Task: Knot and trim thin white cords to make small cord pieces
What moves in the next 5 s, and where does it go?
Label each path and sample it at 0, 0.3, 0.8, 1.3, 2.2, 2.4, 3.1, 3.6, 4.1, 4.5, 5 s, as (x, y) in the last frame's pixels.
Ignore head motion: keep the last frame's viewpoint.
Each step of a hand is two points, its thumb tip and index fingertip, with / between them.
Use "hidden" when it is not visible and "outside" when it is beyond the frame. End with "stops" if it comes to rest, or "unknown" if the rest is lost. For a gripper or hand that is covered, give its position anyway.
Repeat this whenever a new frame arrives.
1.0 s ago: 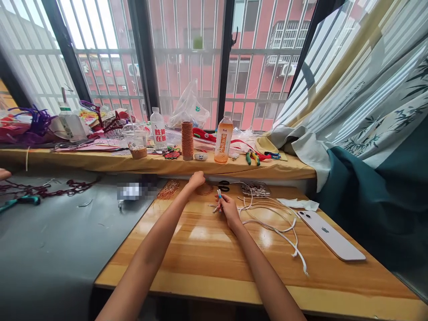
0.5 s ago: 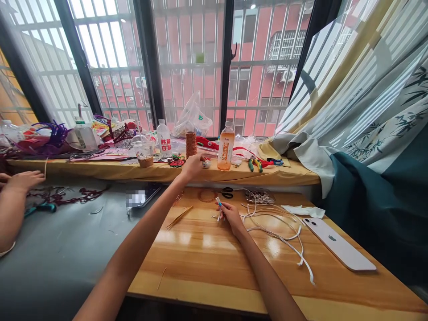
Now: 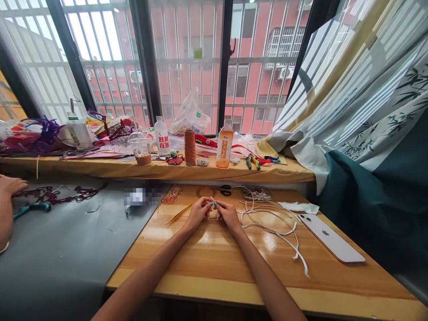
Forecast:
left hand: (212, 204)/(213, 202) (213, 203)/(212, 200) (213, 203)/(215, 199) (211, 204)/(212, 203) (210, 201)/(211, 200) (210, 202)/(212, 201) (208, 200)/(207, 201) (208, 200)/(210, 202) (211, 201)/(211, 200) (220, 215)/(218, 202) (215, 204)/(216, 203)
right hand: (215, 204)/(211, 201) (212, 205)/(209, 202) (216, 199)/(215, 209) (216, 198)/(215, 206) (212, 203)/(210, 204) (212, 204)/(210, 205) (212, 208)/(208, 208) (214, 207)/(209, 205) (212, 205)/(209, 206) (214, 203)/(211, 202) (214, 204)/(211, 205)

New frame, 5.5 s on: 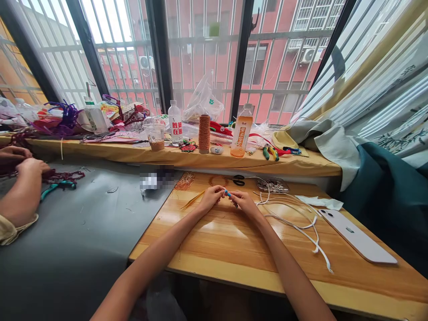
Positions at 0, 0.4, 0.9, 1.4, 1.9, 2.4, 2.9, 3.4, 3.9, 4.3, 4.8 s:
left hand: (226, 191)/(226, 192) (226, 191)/(225, 193) (225, 189)/(226, 190) (224, 195)/(227, 197) (216, 181)/(218, 183) (227, 198)/(228, 196) (219, 188)/(221, 188) (227, 193)/(228, 186) (227, 191)/(226, 190) stops

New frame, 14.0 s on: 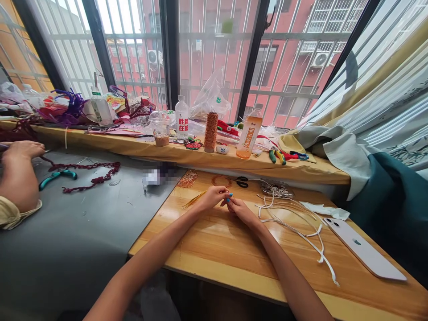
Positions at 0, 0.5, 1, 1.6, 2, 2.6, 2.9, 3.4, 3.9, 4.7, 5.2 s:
short white cord piece: (229, 199) (228, 196) (228, 196) (230, 192) (229, 192) (228, 192) (231, 192) (232, 189) (227, 196) (227, 201) (232, 194)
left hand: (232, 194)/(230, 198) (230, 191)/(228, 195) (230, 191)/(228, 195) (227, 183)/(226, 189) (233, 192)/(233, 189) (230, 191)/(229, 195) (232, 192)/(230, 196) (230, 193)/(232, 192) (227, 192)/(225, 196) (227, 195)/(227, 196) (230, 197)/(232, 198)
right hand: (226, 199)/(224, 208) (226, 199)/(222, 199) (229, 198)/(226, 205) (231, 196)/(230, 203) (232, 199)/(227, 202) (230, 196)/(225, 200) (233, 192)/(230, 200) (236, 191)/(234, 196) (230, 199)/(228, 203) (230, 200)/(231, 207) (233, 194)/(234, 199)

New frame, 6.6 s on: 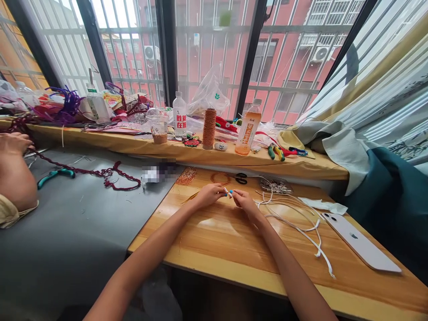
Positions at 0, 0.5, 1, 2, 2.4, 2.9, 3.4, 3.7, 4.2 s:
short white cord piece: (229, 193) (233, 189) (231, 200) (225, 202) (226, 192) (233, 192) (231, 191) (229, 189) (235, 191)
left hand: (225, 194)/(227, 195) (229, 196)/(230, 198) (224, 197)/(226, 199) (224, 198)/(225, 200) (224, 192)/(225, 193) (220, 188)/(224, 188) (224, 188)/(227, 187) (222, 186)/(225, 185) (224, 183)/(226, 185)
right hand: (231, 192)/(230, 199) (236, 190)/(234, 197) (231, 198)/(231, 206) (230, 203)/(229, 206) (230, 193)/(226, 198) (245, 182)/(243, 183) (234, 188)/(232, 190) (225, 195)/(225, 200) (229, 192)/(226, 196)

